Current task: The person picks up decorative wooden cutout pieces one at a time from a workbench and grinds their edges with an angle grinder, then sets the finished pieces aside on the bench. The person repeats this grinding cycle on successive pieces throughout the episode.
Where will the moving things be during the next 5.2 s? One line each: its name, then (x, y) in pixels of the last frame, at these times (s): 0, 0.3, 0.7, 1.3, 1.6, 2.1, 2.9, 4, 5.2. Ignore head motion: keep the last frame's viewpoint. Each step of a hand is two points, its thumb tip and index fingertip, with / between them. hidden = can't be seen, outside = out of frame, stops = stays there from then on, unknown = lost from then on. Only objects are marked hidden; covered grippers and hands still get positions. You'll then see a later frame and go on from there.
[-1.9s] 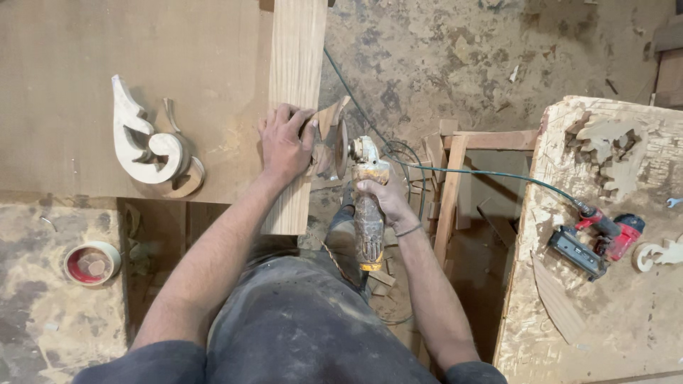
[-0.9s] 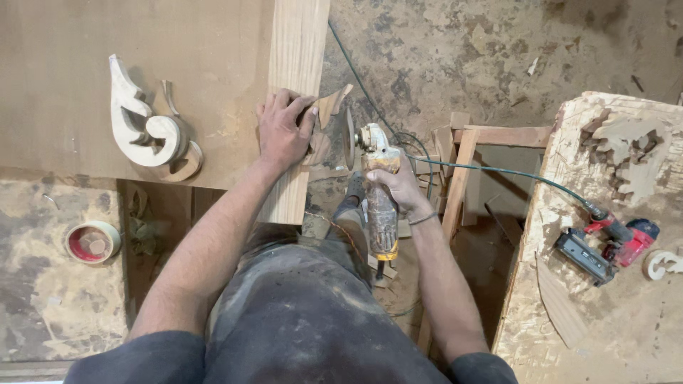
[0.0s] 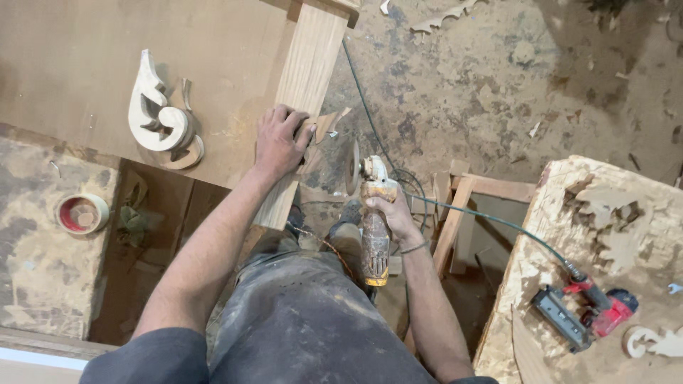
angle grinder: (375, 218) (432, 203) (483, 177) (426, 130) (413, 128) hidden hidden (439, 238) (436, 207)
brown wooden scroll cutout: (316, 141) (268, 130) (208, 93) (222, 108) stops
pale wooden scroll cutout: hidden hidden hidden hidden hidden outside outside (291, 117) (314, 131)
left hand: (311, 130)/(306, 118) (258, 117)/(246, 111) (239, 99)/(231, 90) (383, 225)/(401, 175) (299, 219)/(285, 186) outside outside (326, 113)/(331, 101) (315, 122)/(317, 112)
right hand: (371, 202)/(373, 187) (435, 187)/(432, 178) (495, 162)/(489, 151) (447, 98)/(433, 87) (421, 96)/(412, 79) (333, 89)/(335, 80) (314, 129)/(318, 124) (457, 230)/(457, 218) (436, 197)/(428, 179)

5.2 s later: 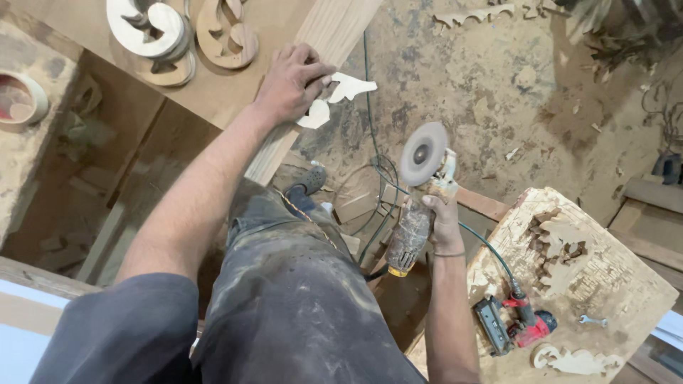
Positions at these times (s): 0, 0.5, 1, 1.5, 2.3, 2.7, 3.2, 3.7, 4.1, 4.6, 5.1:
angle grinder: (420, 208) (382, 193) (385, 181) (386, 178) (386, 169) (390, 166) (388, 170) (372, 195) (373, 189) (357, 198) (351, 211)
left hand: (325, 84)/(331, 74) (324, 84)/(316, 81) (324, 82)/(318, 83) (324, 83)/(318, 82) (326, 81)/(319, 82) (326, 81)/(319, 84) (326, 80)/(318, 81) (323, 79)/(318, 79) stops
right hand: (424, 199)/(420, 179) (375, 191)/(377, 158) (374, 180)/(375, 143) (375, 177)/(375, 139) (376, 170)/(374, 133) (379, 166)/(376, 128) (379, 170)/(376, 132) (363, 191)/(370, 155) (364, 184)/(371, 151) (349, 191)/(357, 167) (345, 202)/(355, 179)

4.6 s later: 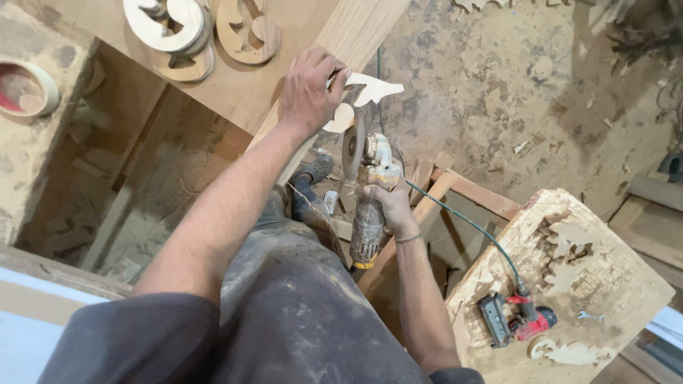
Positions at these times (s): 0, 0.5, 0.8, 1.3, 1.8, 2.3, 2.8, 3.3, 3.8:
angle grinder: (372, 197) (366, 209) (378, 197) (356, 209) (373, 192) (354, 212) (396, 187) (393, 187) (361, 210)
right hand: (365, 190)/(373, 164) (360, 200)/(370, 177) (371, 188)/(381, 161) (352, 200)/(366, 173) (367, 183)/(378, 159) (351, 203)/(368, 175) (387, 180)/(394, 144) (382, 182)/(393, 144) (355, 203)/(365, 179)

